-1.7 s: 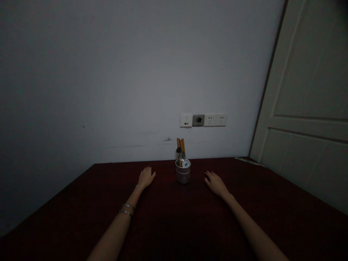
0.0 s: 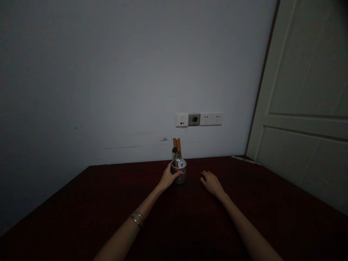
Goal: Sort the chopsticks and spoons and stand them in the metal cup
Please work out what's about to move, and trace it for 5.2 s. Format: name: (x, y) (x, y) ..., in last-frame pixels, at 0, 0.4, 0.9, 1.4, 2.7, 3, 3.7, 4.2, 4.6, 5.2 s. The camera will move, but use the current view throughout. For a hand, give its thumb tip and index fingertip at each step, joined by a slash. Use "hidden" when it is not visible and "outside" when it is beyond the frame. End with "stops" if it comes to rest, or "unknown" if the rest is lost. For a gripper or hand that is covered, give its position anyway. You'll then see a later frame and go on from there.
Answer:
metal cup: (179, 172) (179, 172) (178, 172) (163, 157) (83, 206) stops
white ceramic spoon: (182, 164) (182, 164) (181, 164) (165, 148) (87, 192) (88, 192) (84, 195) (84, 195) (84, 195) (78, 196)
long thin metal spoon: (175, 152) (174, 152) (172, 152) (156, 136) (75, 179) (75, 179) (68, 182) stops
left hand: (181, 172)/(176, 161) (181, 172)/(176, 162) (181, 171)/(176, 162) (164, 156)/(160, 148) (81, 206)/(79, 190) (81, 206)/(79, 191) (82, 209)/(78, 191) (84, 212)/(81, 193) stops

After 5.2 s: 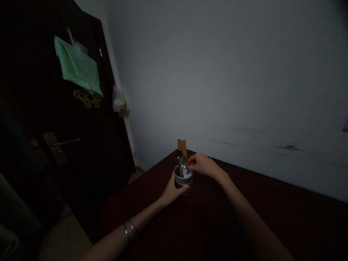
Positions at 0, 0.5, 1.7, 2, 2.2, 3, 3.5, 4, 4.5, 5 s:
white ceramic spoon: (187, 173) (187, 171) (211, 173) (211, 175) (211, 176) (214, 178) stops
metal tablespoon: (183, 162) (183, 162) (183, 162) (183, 162) (183, 162) (183, 162) (183, 162) (182, 163) (186, 157) (214, 180)
right hand: (188, 167)/(188, 168) (188, 165)/(186, 164) (221, 172)/(221, 173) (221, 174)/(220, 175) (220, 174)/(219, 175) (226, 169)/(226, 168) (194, 161)/(192, 159) (185, 158)/(183, 157) (192, 144)/(190, 146) (228, 165)/(226, 167)

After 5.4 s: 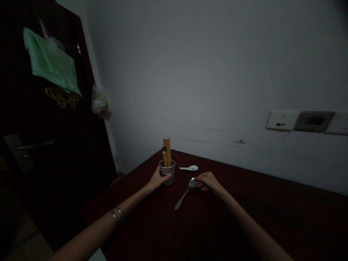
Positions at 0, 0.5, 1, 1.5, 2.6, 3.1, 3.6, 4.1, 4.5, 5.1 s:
metal tablespoon: (186, 192) (183, 198) stops
long thin metal spoon: (164, 153) (164, 153) (164, 153) (164, 153) (163, 156) (162, 156) (139, 142) (137, 189) (139, 195) (136, 198)
left hand: (171, 175)/(166, 164) (170, 176)/(165, 163) (169, 176)/(164, 163) (169, 179)/(165, 164) (163, 159)/(162, 160) (163, 158)/(162, 159) (139, 137)/(139, 139) (139, 181)/(138, 184) (143, 188)/(141, 191) (142, 189)/(140, 188)
right hand: (195, 179)/(195, 181) (191, 183)/(192, 186) (190, 171)/(191, 175) (166, 169)/(169, 159) (166, 169)/(167, 161) (166, 170)/(167, 161) (166, 170)/(168, 162) (166, 170)/(168, 162) (166, 170)/(168, 162) (167, 169)/(170, 159)

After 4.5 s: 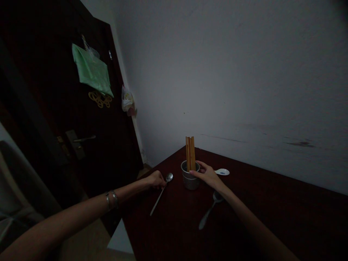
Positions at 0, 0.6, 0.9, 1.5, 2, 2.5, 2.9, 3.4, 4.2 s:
wooden chopstick: hidden hidden hidden hidden hidden hidden (205, 143) (232, 132) (258, 164)
wooden chopstick: hidden hidden hidden hidden hidden hidden (201, 144) (227, 133) (175, 126)
left hand: (166, 185)/(164, 188) (165, 186)/(163, 185) (172, 167)/(169, 169) (189, 154)/(188, 149) (186, 143)/(185, 142) (186, 139)/(190, 141) (181, 135)/(182, 138) (222, 139)/(222, 135) (175, 128)/(176, 129)
right hand: (191, 172)/(192, 162) (192, 170)/(195, 158) (192, 170)/(196, 156) (196, 149)/(196, 148) (192, 150)/(193, 153) (192, 150)/(192, 153) (199, 139)/(200, 142) (221, 122)/(221, 125) (237, 143)/(239, 149)

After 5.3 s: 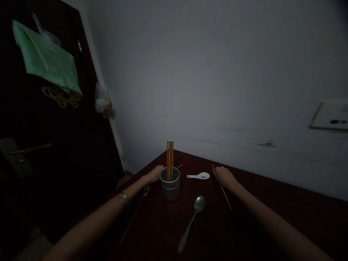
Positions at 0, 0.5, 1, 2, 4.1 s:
wooden chopstick: hidden hidden hidden (182, 141) (191, 158)
wooden chopstick: hidden hidden hidden (179, 142) (167, 159)
right hand: (214, 170)/(216, 175) (183, 156)/(182, 154) (170, 163)/(169, 162) (179, 136)/(179, 136) (189, 160)/(190, 159)

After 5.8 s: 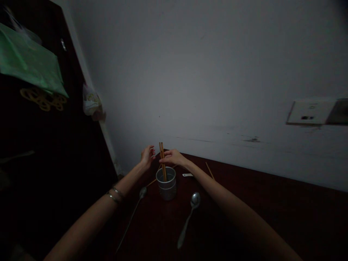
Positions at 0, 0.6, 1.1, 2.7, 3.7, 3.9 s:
wooden chopstick: (164, 161) (165, 155) (168, 142) (227, 173) (220, 174) (220, 174)
wooden chopstick: (162, 161) (162, 155) (164, 142) (122, 206) stops
left hand: (155, 147)/(156, 148) (160, 157)/(160, 154) (166, 148)/(165, 147) (127, 204)/(122, 205) (132, 195)/(132, 190) (133, 177)/(134, 170)
right hand: (160, 162)/(160, 159) (162, 148)/(161, 148) (168, 129)/(168, 127) (218, 174)/(215, 173) (218, 177)/(214, 177) (220, 175)/(211, 174)

